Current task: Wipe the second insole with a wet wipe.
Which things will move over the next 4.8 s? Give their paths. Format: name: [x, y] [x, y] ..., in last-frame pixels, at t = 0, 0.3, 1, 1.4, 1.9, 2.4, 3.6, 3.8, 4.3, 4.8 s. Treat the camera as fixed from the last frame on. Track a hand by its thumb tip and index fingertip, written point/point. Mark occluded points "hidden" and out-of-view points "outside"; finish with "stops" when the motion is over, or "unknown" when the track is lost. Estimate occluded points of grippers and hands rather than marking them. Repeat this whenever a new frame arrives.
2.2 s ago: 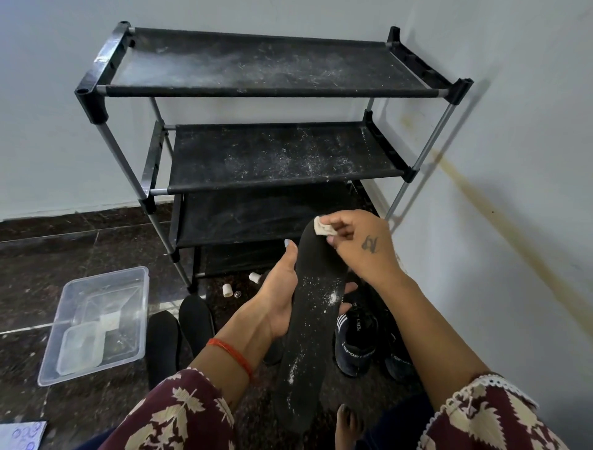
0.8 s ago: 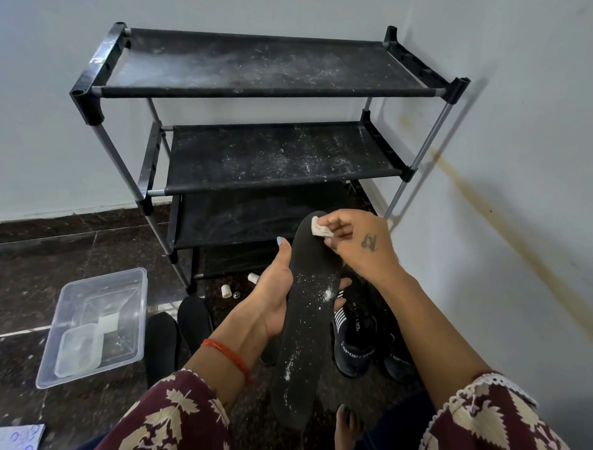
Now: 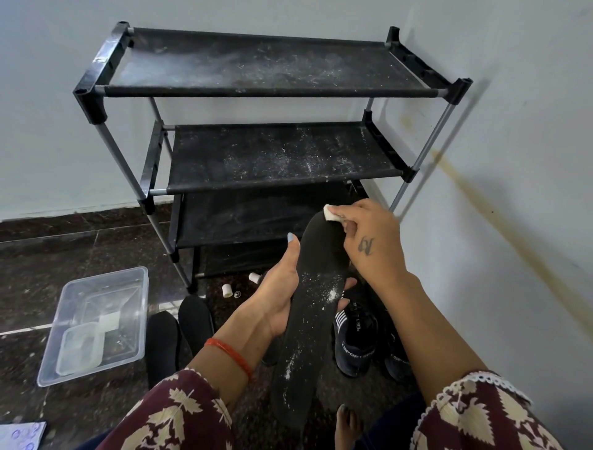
black insole: [310, 317] [306, 312] [306, 312] [305, 317] [307, 322] [305, 314] [315, 292] [310, 294] stops
white wet wipe: [331, 213] [344, 227] [330, 229] [297, 252] [308, 233] [325, 232] [321, 232] [302, 259] [319, 249] [314, 274]
left hand: [296, 233]/[340, 258] [282, 234]/[330, 254] [278, 234]/[331, 255] [269, 236]/[328, 255] [285, 239]/[330, 250] [266, 233]/[318, 241] [289, 234]/[340, 257] [282, 234]/[337, 261] [279, 235]/[335, 256] [280, 237]/[331, 257]
right hand: [349, 219]/[333, 205] [356, 225]/[347, 224] [348, 227]/[331, 223] [308, 254]/[287, 246] [323, 235]/[299, 230] [336, 235]/[315, 227] [326, 237]/[318, 227] [311, 262]/[297, 258] [324, 260]/[316, 252] [333, 278]/[313, 279]

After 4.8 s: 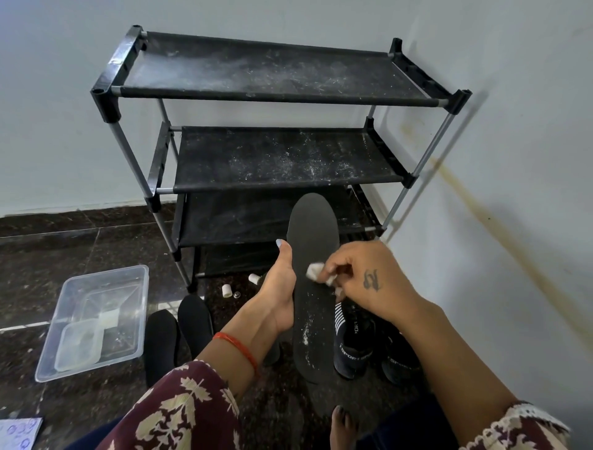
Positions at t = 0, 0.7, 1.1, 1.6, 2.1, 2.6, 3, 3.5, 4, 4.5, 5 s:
black insole: [313, 291] [317, 289] [319, 290] [322, 284] [317, 292] [318, 283] [316, 278] [313, 267] [311, 258] [307, 279] [307, 263]
white wet wipe: [318, 273] [339, 252] [328, 258] [342, 235] [309, 256] [327, 261] [334, 262] [308, 292] [305, 281] [316, 269] [302, 298]
left hand: [285, 237]/[334, 257] [288, 235]/[340, 257] [305, 248]/[343, 256] [303, 240]/[346, 257] [298, 241]/[345, 253] [298, 240]/[348, 257] [293, 237]/[340, 252] [293, 241]/[333, 256] [292, 239]/[335, 262] [291, 236]/[337, 251] [293, 243]/[326, 252]
right hand: [336, 278]/[317, 278] [336, 261]/[338, 239] [324, 272]/[324, 253] [344, 237]/[343, 228] [306, 267]/[307, 258] [322, 256]/[318, 255] [344, 264]/[329, 266] [318, 293]/[303, 293] [315, 289]/[301, 283] [324, 273]/[313, 275] [315, 294]/[300, 302]

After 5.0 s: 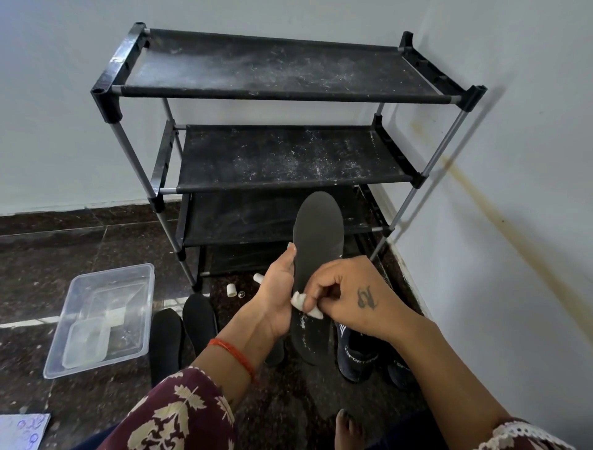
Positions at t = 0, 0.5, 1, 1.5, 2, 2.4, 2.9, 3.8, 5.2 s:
black insole: [310, 267] [320, 258] [312, 257] [314, 259] [318, 257] [314, 251] [315, 259] [314, 254] [316, 259]
white wet wipe: [305, 304] [308, 311] [294, 309] [327, 261] [318, 278] [299, 286] [329, 283] [322, 270] [331, 282]
right hand: [318, 301]/[303, 309] [320, 304]/[306, 314] [301, 311]/[291, 315] [336, 269]/[326, 270] [330, 275]/[319, 289] [310, 289]/[292, 275] [340, 279]/[325, 280] [317, 274]/[322, 269] [332, 288]/[327, 281]

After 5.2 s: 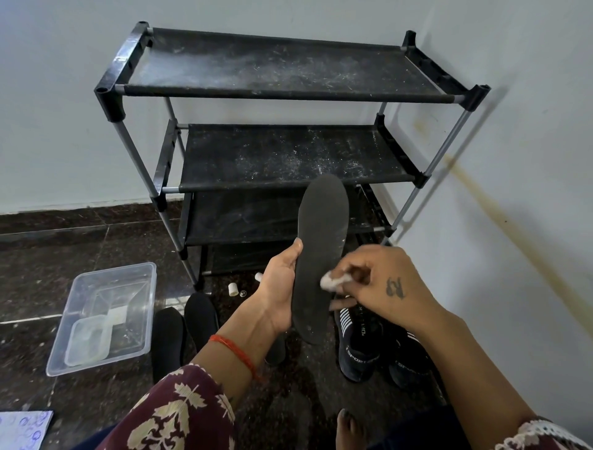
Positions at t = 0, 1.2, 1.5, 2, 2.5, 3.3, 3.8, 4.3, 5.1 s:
black insole: [318, 258] [313, 252] [313, 257] [313, 255] [310, 254] [308, 258] [307, 259] [307, 259] [305, 263]
white wet wipe: [334, 281] [302, 290] [311, 330] [302, 299] [318, 274] [330, 313] [300, 334] [305, 289] [308, 278]
left hand: [302, 240]/[342, 253] [299, 241]/[327, 243] [293, 238]/[331, 251] [297, 241]/[328, 248] [295, 237]/[331, 246] [288, 238]/[326, 247] [289, 238]/[321, 241] [283, 231]/[328, 250] [282, 233]/[329, 248]
right hand: [335, 287]/[329, 280] [298, 302]/[295, 289] [314, 338]/[303, 325] [301, 309]/[293, 297] [321, 280]/[316, 270] [337, 307]/[319, 309] [307, 336]/[294, 327] [303, 294]/[301, 288] [307, 280]/[295, 268]

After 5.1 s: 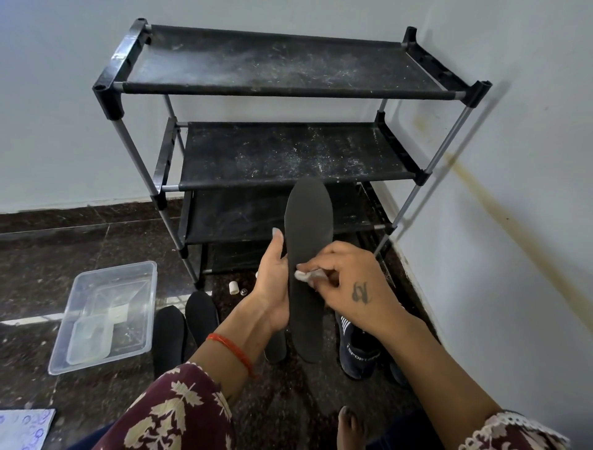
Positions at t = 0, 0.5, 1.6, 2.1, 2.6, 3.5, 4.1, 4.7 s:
black insole: [305, 261] [314, 271] [304, 294] [312, 286] [301, 295] [305, 296] [307, 291] [313, 288]
white wet wipe: [309, 276] [331, 260] [298, 272] [342, 253] [298, 272] [307, 277] [305, 270] [359, 235]
left hand: [282, 231]/[329, 245] [297, 234]/[344, 246] [286, 231]/[324, 240] [287, 230]/[339, 248] [283, 233]/[325, 250] [289, 237]/[326, 247] [291, 234]/[332, 249] [293, 233]/[333, 253]
right hand: [308, 278]/[295, 266] [332, 251]/[329, 253] [294, 280]/[296, 268] [348, 252]/[347, 250] [298, 277]/[289, 264] [307, 283]/[296, 272] [310, 276]/[296, 267] [357, 240]/[354, 222]

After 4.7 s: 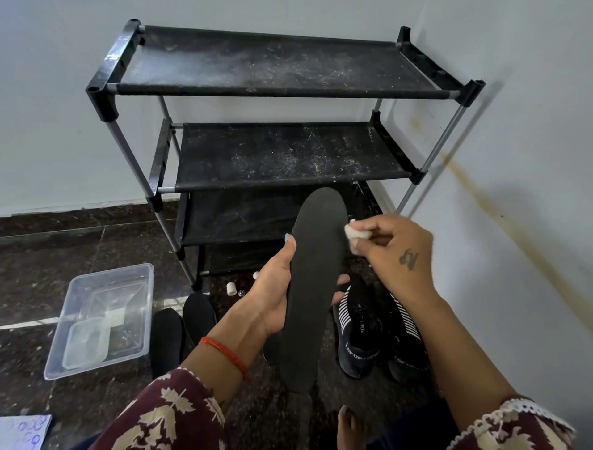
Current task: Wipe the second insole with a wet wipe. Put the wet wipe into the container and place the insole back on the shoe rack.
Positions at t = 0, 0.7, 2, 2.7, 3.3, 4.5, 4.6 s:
black insole: [311, 288] [304, 296] [306, 315] [306, 337] stops
white wet wipe: [356, 235] [328, 282] [317, 312] [279, 276] [23, 347] outside outside
left hand: [291, 234]/[331, 253] [285, 251]/[305, 259] [297, 307]/[299, 312] [279, 274]/[276, 269] outside/[5, 336] outside outside
right hand: [355, 239]/[351, 222] [323, 279]/[318, 273] [313, 305]/[313, 306] [272, 275]/[276, 268] [48, 330]/[23, 331] outside outside

